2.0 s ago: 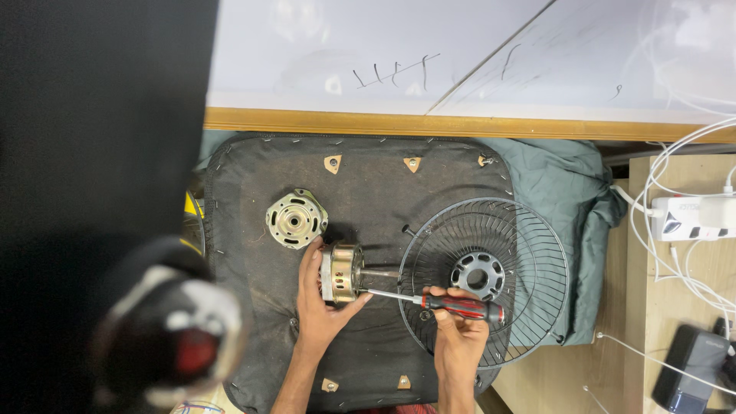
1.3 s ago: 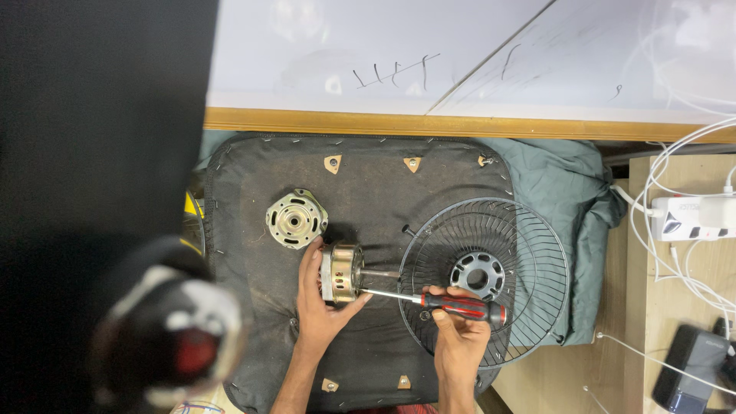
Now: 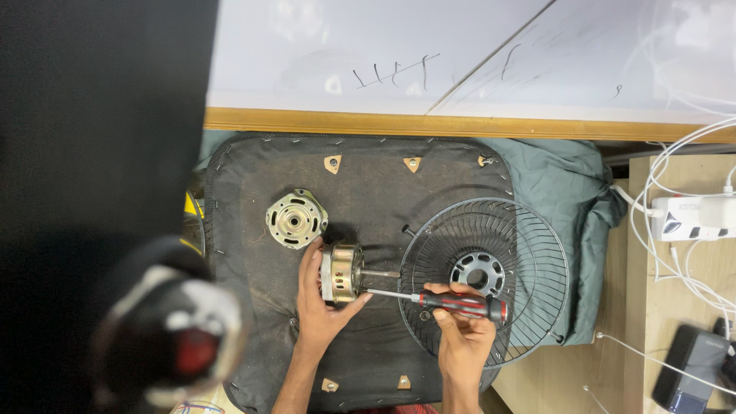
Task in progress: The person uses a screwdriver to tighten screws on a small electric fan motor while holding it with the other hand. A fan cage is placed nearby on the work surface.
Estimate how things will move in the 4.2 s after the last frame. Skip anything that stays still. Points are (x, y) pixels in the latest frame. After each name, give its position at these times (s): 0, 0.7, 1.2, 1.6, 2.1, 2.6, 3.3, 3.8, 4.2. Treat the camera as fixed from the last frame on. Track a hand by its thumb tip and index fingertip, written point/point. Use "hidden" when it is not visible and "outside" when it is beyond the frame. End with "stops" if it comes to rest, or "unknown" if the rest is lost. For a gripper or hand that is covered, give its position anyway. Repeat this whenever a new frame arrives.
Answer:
left hand: (368, 293)/(316, 250) (369, 293)/(317, 250) (369, 293)/(317, 250) (368, 293)/(317, 250) (366, 298)/(312, 248) (355, 303)/(315, 249) (367, 300)/(315, 252) (366, 291)/(315, 251) (366, 292)/(315, 251)

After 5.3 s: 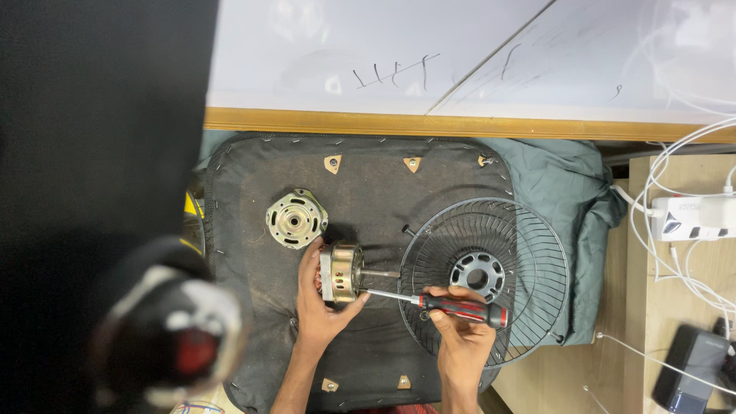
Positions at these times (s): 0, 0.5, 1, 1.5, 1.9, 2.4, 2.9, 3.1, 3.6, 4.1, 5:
black wire fan cage: (481, 276) (481, 276) (481, 276) (481, 276) (481, 276) (481, 276) (481, 276) (481, 276) (481, 276) (512, 265) (532, 252)
left hand: (366, 292)/(315, 251) (366, 292)/(315, 251) (366, 292)/(315, 251) (366, 293)/(316, 252) (366, 292)/(316, 251) (366, 292)/(315, 251) (366, 292)/(318, 272) (386, 304)/(372, 283) (380, 296)/(379, 292) stops
right hand: (431, 309)/(453, 283) (433, 313)/(456, 282) (432, 309)/(453, 281) (431, 306)/(453, 279) (431, 310)/(453, 283) (434, 315)/(456, 285) (434, 310)/(450, 294) (433, 311)/(449, 295) (411, 320)/(428, 289) (447, 314)/(451, 280) (433, 315)/(442, 285)

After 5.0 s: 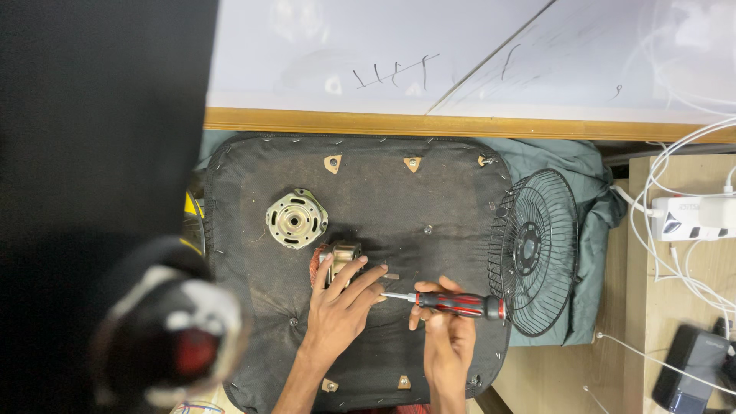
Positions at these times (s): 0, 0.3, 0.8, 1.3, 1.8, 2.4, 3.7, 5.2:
red and black screwdriver: (442, 301) (441, 300) (436, 298) (411, 281) (412, 281) (414, 281) (414, 289) (414, 290)
fan motor with shaft: (340, 267) (342, 272) (338, 275) (312, 272) stops
left hand: (380, 295)/(378, 289) (358, 295)/(332, 257) (358, 292)/(321, 257) (339, 282)/(287, 260) (340, 290)/(277, 262) (339, 292)/(279, 262) stops
right hand: (434, 314)/(443, 284) (441, 307)/(441, 286) (438, 307)/(447, 285) (416, 287)/(419, 268) (423, 284)/(417, 269) (416, 297)/(431, 269) (414, 300)/(434, 270) (411, 300)/(426, 273)

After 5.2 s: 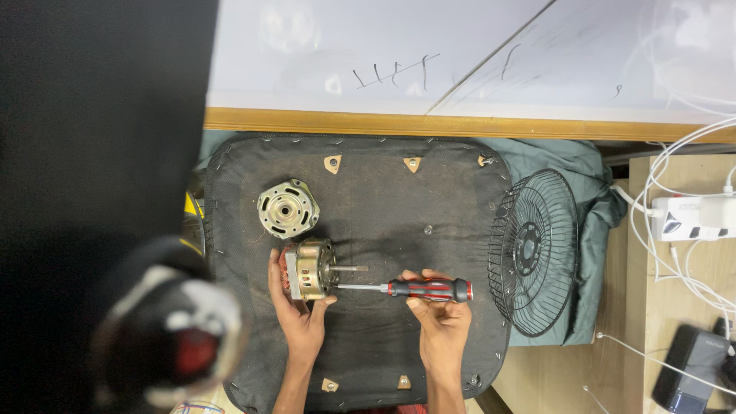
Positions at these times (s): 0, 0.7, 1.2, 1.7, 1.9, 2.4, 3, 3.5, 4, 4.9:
right hand: (409, 299)/(424, 271) (407, 302)/(425, 273) (403, 299)/(422, 273) (403, 309)/(425, 277) (403, 308)/(422, 279) (402, 310)/(424, 279) (401, 309)/(421, 281) (398, 311)/(425, 279) (402, 307)/(425, 277) (402, 303)/(426, 274)

